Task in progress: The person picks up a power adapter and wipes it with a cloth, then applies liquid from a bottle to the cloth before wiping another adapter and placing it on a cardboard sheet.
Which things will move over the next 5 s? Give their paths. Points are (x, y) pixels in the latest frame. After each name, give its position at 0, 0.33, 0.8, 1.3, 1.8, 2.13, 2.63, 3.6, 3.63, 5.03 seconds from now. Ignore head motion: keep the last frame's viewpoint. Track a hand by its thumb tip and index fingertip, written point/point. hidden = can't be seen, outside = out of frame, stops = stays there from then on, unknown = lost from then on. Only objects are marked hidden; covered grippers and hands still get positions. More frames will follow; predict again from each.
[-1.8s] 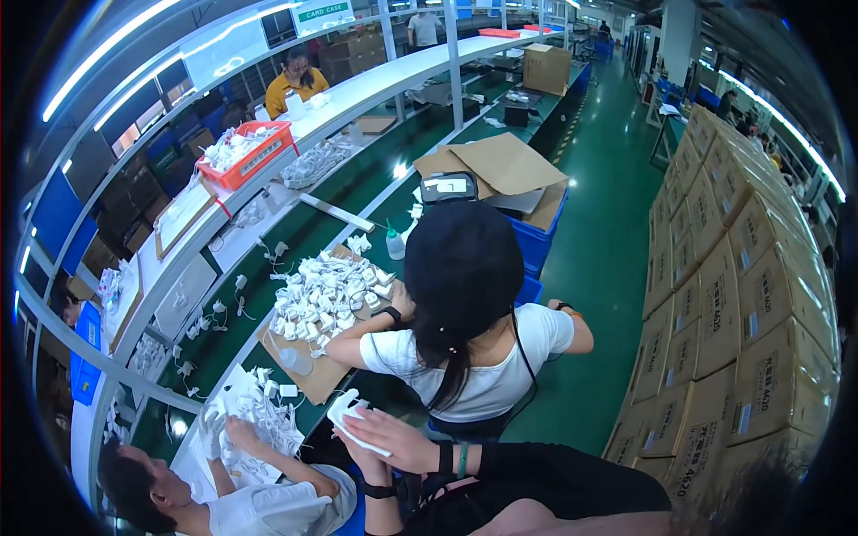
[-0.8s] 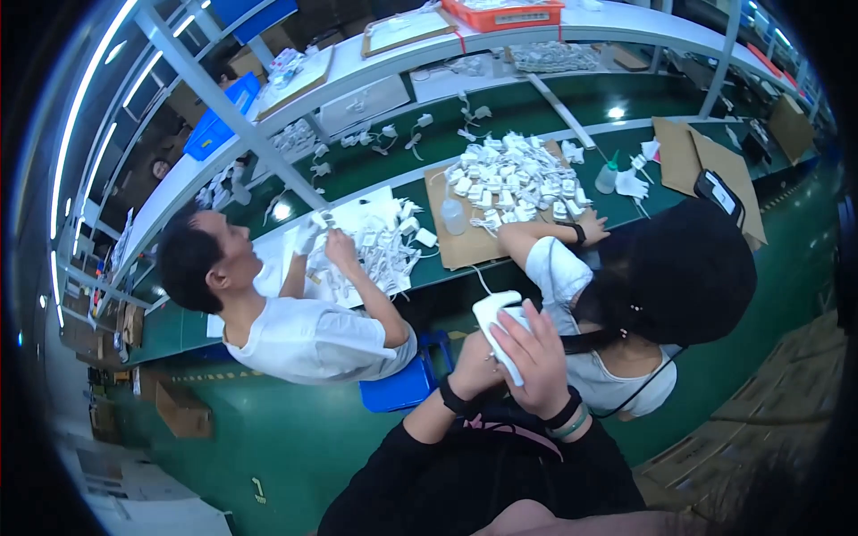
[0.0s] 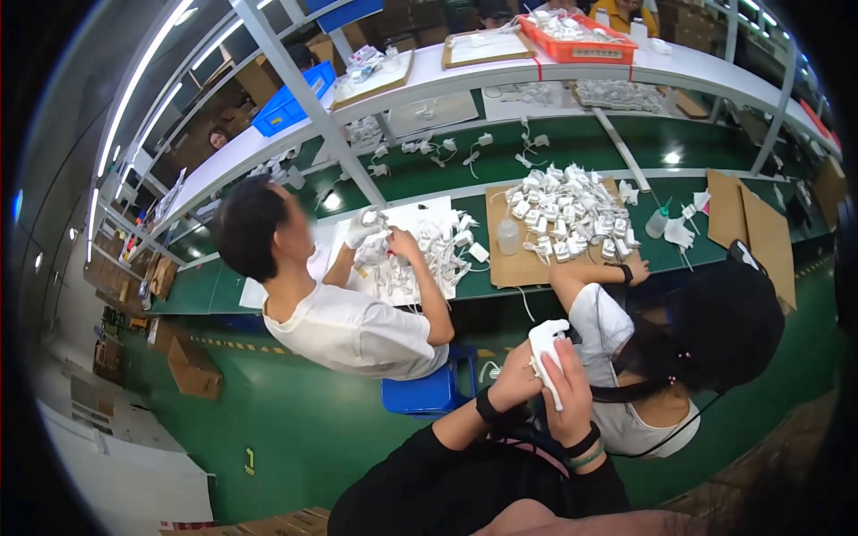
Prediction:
white glove used as a cloth: (546, 350) (548, 348) (537, 344) (532, 347) (564, 362) (589, 361) (591, 370) (575, 355) (575, 355) (542, 339)
white power adapter: hidden hidden hidden hidden (512, 327) (516, 328) (528, 335) (534, 361) (534, 361) hidden
left hand: (561, 371)/(562, 342) (563, 373)/(568, 341) (553, 379)/(560, 343) (546, 374)/(555, 343) (536, 342)/(534, 319) (544, 339)/(534, 317) (555, 354)/(547, 329) (519, 353)/(556, 349) (520, 353)/(555, 351) (517, 346)/(542, 340)
right hand: (545, 384)/(545, 356) (548, 383)/(546, 356) (539, 381)/(537, 353) (532, 384)/(532, 356) (566, 385)/(562, 359) (613, 372)/(598, 354) (615, 381)/(596, 361) (588, 386)/(568, 347) (585, 386)/(568, 347) (534, 384)/(543, 352)

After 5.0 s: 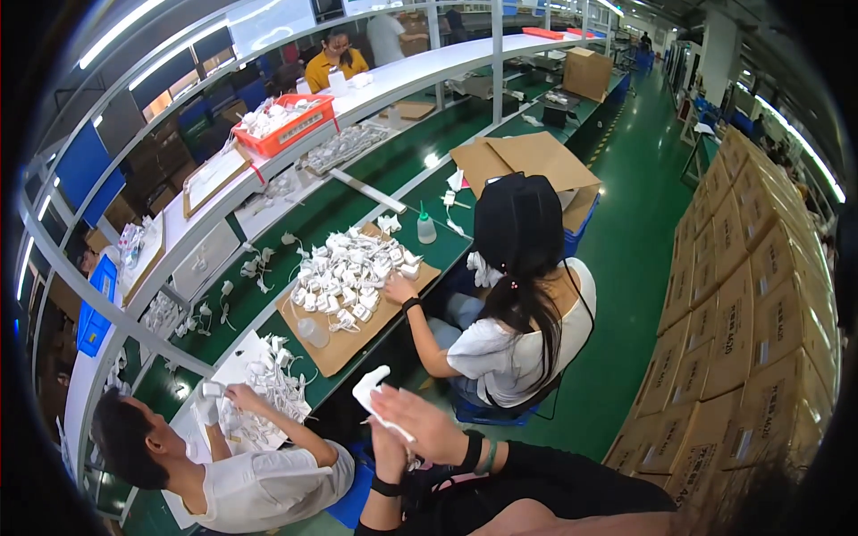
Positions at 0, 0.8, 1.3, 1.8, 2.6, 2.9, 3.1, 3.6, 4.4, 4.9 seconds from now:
white glove used as a cloth: (373, 397) (415, 392) (386, 412) (381, 408) (407, 408) (389, 392) (418, 394) (422, 394) (395, 379) (410, 378)
white power adapter: hidden (391, 436) (382, 433) (387, 427) (395, 419) (397, 416) (397, 417) (373, 415) (379, 388) (394, 393)
left hand: (368, 413)/(387, 393) (351, 430)/(404, 422) (359, 433)/(400, 410) (369, 428)/(398, 403) (361, 425)/(411, 425) (365, 419)/(408, 413) (364, 417)/(409, 404) (347, 418)/(379, 399) (365, 399)/(377, 374) (380, 399)/(390, 376)
right hand: (398, 431)/(380, 405) (439, 379)/(415, 380) (413, 443)/(393, 417) (406, 440)/(387, 417) (413, 424)/(394, 401) (411, 420)/(391, 400) (429, 384)/(407, 384) (446, 370)/(415, 374) (403, 416)/(394, 384) (414, 415)/(403, 384)

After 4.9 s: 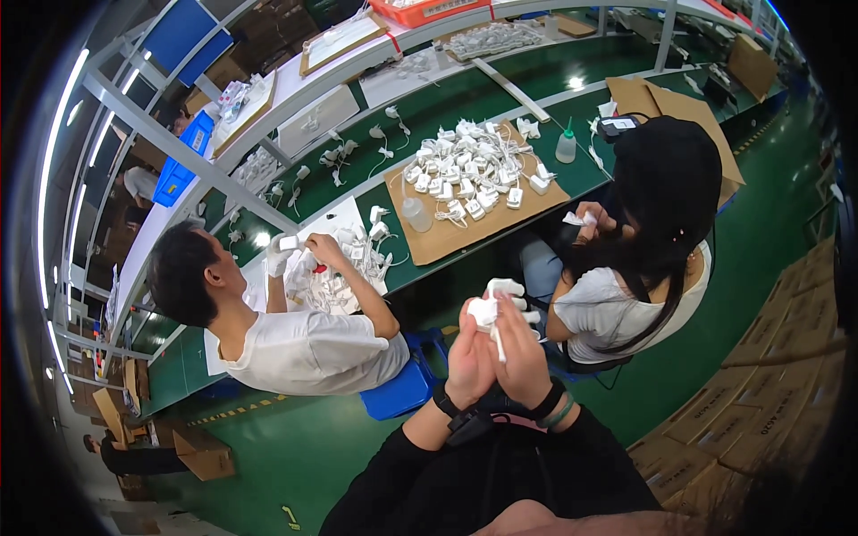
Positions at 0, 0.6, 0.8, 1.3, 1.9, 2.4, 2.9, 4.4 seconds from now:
white glove used as a cloth: (507, 304) (507, 309) (505, 315) (507, 357) (541, 326) (485, 327) (480, 317) (467, 292)
white power adapter: (481, 312) (481, 314) (477, 318) (448, 312) (470, 324) hidden hidden hidden
left hand: (465, 313)/(484, 291) (462, 315)/(485, 291) (472, 321)/(481, 297) (437, 303)/(450, 290) (443, 311)/(468, 301) (458, 313)/(484, 303) (453, 308)/(483, 299) (440, 292)/(468, 286)
right hand: (494, 345)/(497, 308) (500, 346)/(504, 305) (490, 351)/(494, 311) (527, 359)/(507, 342) (549, 334)/(535, 308) (486, 352)/(487, 317) (483, 346)/(476, 315) (465, 320)/(459, 291)

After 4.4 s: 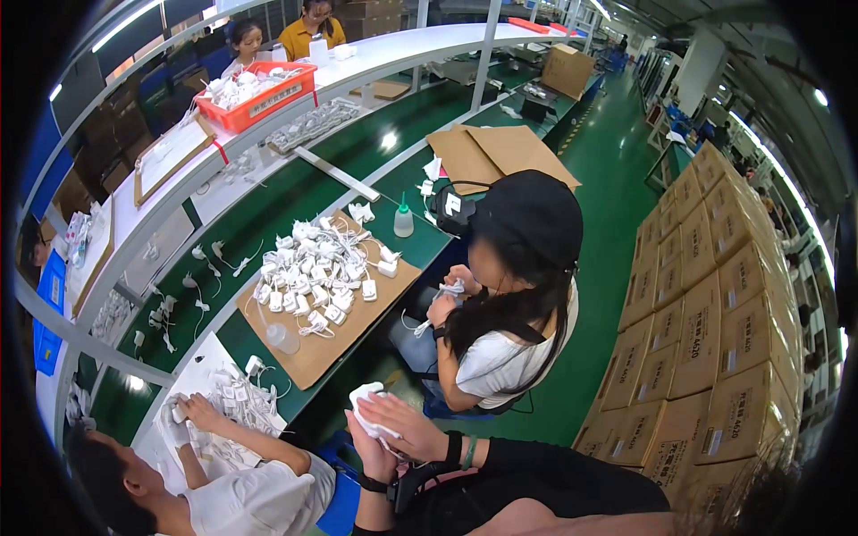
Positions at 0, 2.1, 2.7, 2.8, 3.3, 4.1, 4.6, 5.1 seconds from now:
white glove used as a cloth: (371, 407) (401, 393) (396, 379) (392, 378) (395, 370) (431, 362) stops
clear squeeze bottle: (282, 338) (282, 338) (286, 333) (284, 333) (293, 333) (362, 363) (369, 379) (367, 387)
left hand: (344, 412)/(366, 396) (249, 374)/(236, 370) (296, 356)/(280, 336) (298, 353)/(277, 333) (309, 358)/(286, 344) (367, 394)/(367, 370) (369, 410)/(367, 388) (367, 418)/(364, 395)
right hand: (383, 432)/(364, 409) (409, 389)/(398, 386) (409, 367)/(395, 367) (407, 364)/(393, 365) (405, 365)/(394, 361) (443, 358)/(437, 352) (443, 357)/(433, 354) (443, 361)/(434, 359)

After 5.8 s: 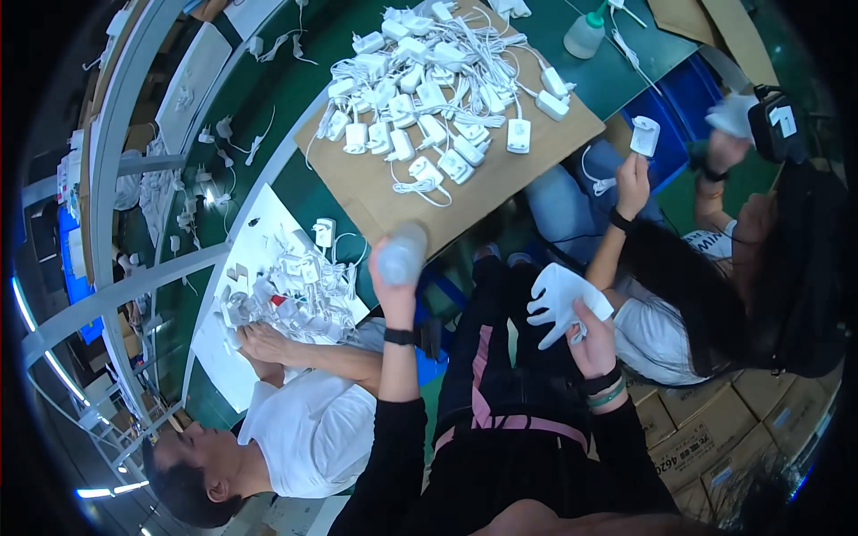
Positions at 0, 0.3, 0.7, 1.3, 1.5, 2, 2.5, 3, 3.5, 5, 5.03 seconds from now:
white glove used as a cloth: (566, 300) (563, 309) (570, 311) (582, 343) (578, 334) (573, 294) (502, 319) (508, 317) (486, 312) (498, 393) (498, 389)
clear squeeze bottle: (401, 255) (355, 214) stops
white power adapter: (519, 135) (519, 135) (519, 135) (510, 94) (447, 42) (484, 260) hidden hidden hidden (472, 348) (471, 343)
left hand: (422, 265)/(388, 241) (383, 217)/(345, 208) (464, 199)/(465, 178) (509, 109)/(514, 79) (477, 49)/(434, 16) (485, 249)/(481, 224) (454, 290)/(506, 260) (456, 285)/(493, 259) (444, 295)/(478, 268) (478, 349)/(508, 308) (474, 345)/(505, 306)
right hand: (581, 301)/(578, 289) (573, 305)/(570, 295) (578, 313)/(574, 302) (589, 342)/(585, 326) (588, 336)/(580, 317) (569, 314)/(569, 280) (504, 359)/(494, 333) (507, 354)/(500, 320) (485, 353)/(473, 317) (505, 426)/(490, 401) (507, 421)/(494, 394)

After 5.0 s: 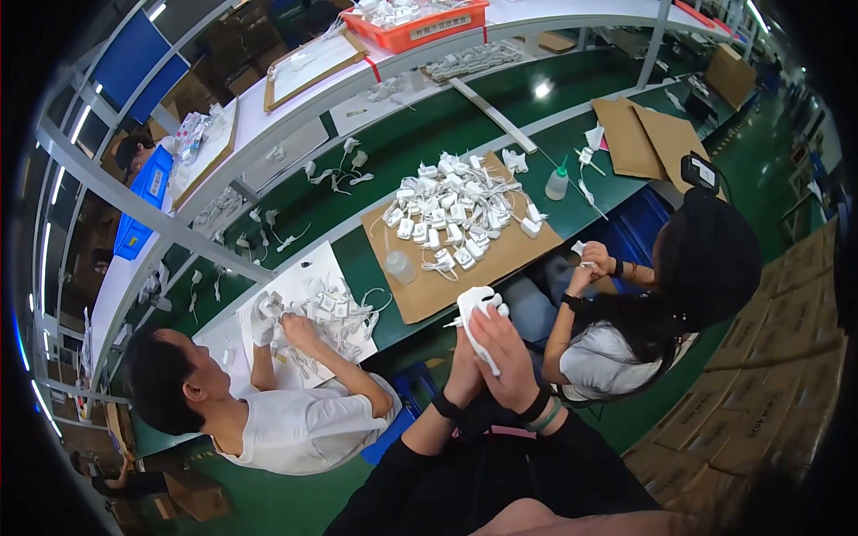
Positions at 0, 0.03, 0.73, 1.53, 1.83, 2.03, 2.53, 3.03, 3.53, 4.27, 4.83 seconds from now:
white glove used as a cloth: (479, 318) (478, 317) (473, 324) (477, 320) (499, 303) (520, 308) (471, 316) (483, 341) (490, 344) (483, 298) (490, 302)
white power adapter: (463, 322) (462, 321) (452, 329) (463, 334) (468, 336) (469, 321) (457, 310) (461, 311) (443, 301) hidden hidden
left hand: (467, 320)/(487, 307) (464, 320)/(485, 308) (493, 344)/(490, 321) (487, 330)/(476, 312) (491, 336)/(480, 312) (484, 332)/(470, 301) (455, 307)/(460, 294) (468, 320)/(460, 301) (433, 292)/(441, 278) (466, 307)/(476, 289) (468, 313)/(481, 298)
right hand: (481, 355)/(473, 323) (482, 352)/(476, 320) (484, 360)/(472, 330) (490, 346)/(482, 315) (513, 304)/(496, 292) (536, 300)/(514, 295) (476, 339)/(479, 308) (480, 345)/(477, 321) (503, 342)/(483, 339) (485, 340)/(473, 308) (491, 328)/(485, 297)

